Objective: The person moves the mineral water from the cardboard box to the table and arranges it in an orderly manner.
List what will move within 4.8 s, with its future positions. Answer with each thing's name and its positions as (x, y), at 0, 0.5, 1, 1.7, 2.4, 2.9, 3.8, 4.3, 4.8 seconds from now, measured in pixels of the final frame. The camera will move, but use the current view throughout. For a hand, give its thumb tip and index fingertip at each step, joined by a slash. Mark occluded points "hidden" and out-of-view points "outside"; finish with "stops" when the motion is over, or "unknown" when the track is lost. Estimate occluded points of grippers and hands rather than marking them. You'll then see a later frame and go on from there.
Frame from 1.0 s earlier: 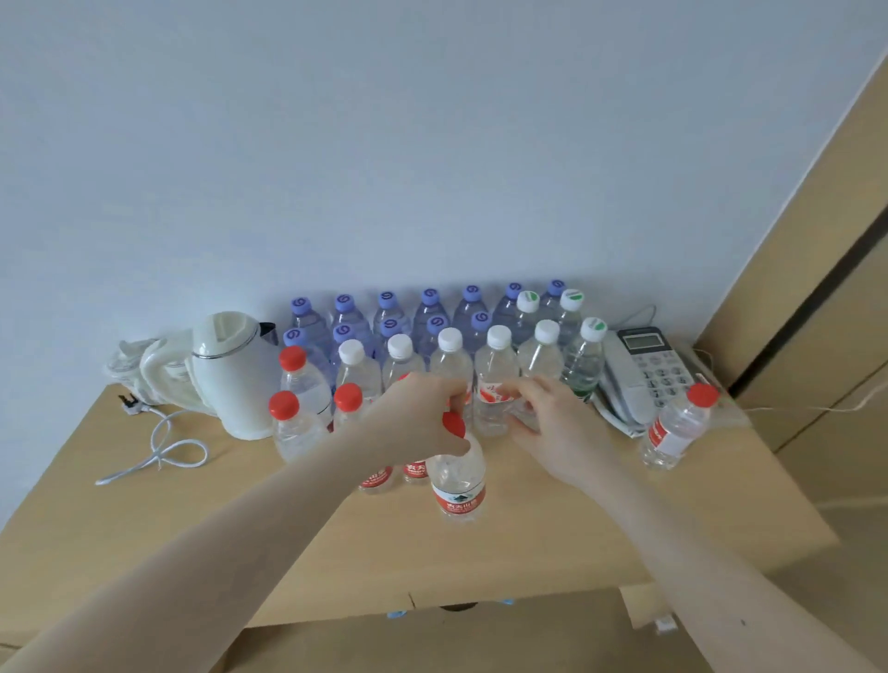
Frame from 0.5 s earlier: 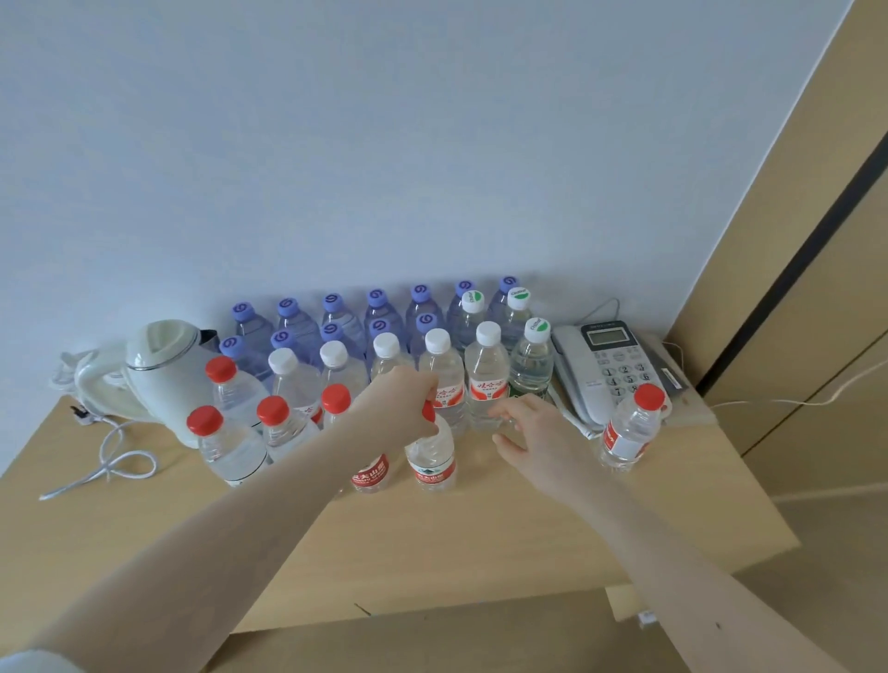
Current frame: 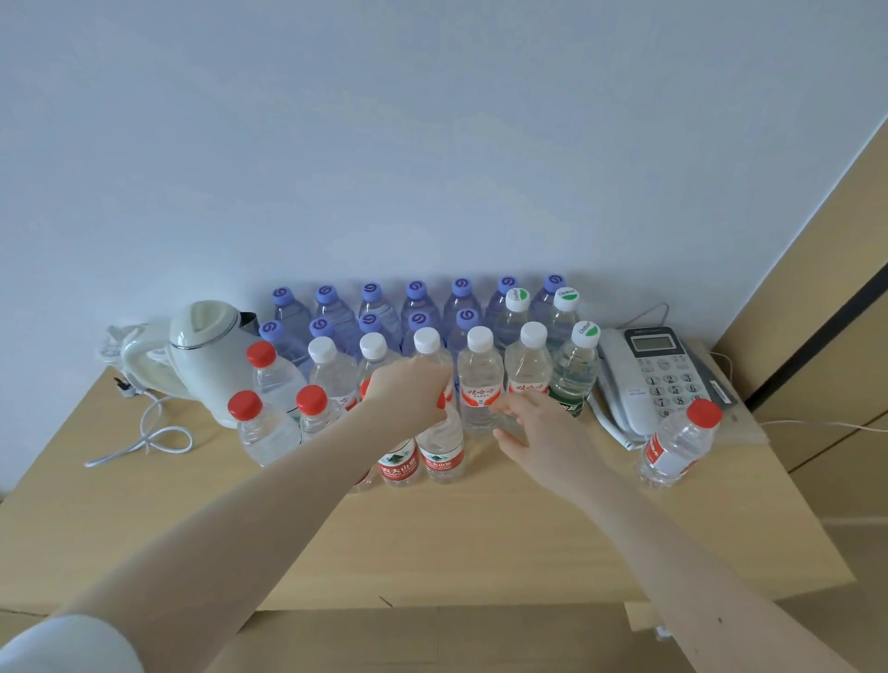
red-capped water bottle with red and white label: (679, 444) (679, 444) (671, 448) (643, 452) (513, 430) (503, 430) (490, 433) stops
left hand: (438, 390)/(435, 383) (501, 376)/(488, 358) (644, 421)/(627, 400) (607, 412)/(589, 390) (446, 398)/(438, 371) (439, 391)/(431, 361) (423, 396)/(415, 369) (437, 398)/(431, 375) (441, 399)/(436, 374)
right hand: (494, 423)/(488, 399) (534, 420)/(528, 397) (695, 410)/(684, 381) (661, 420)/(654, 402) (510, 405)/(506, 392) (483, 394)/(494, 385) (464, 390)/(493, 395) (480, 406)/(484, 390) (481, 399)/(482, 377)

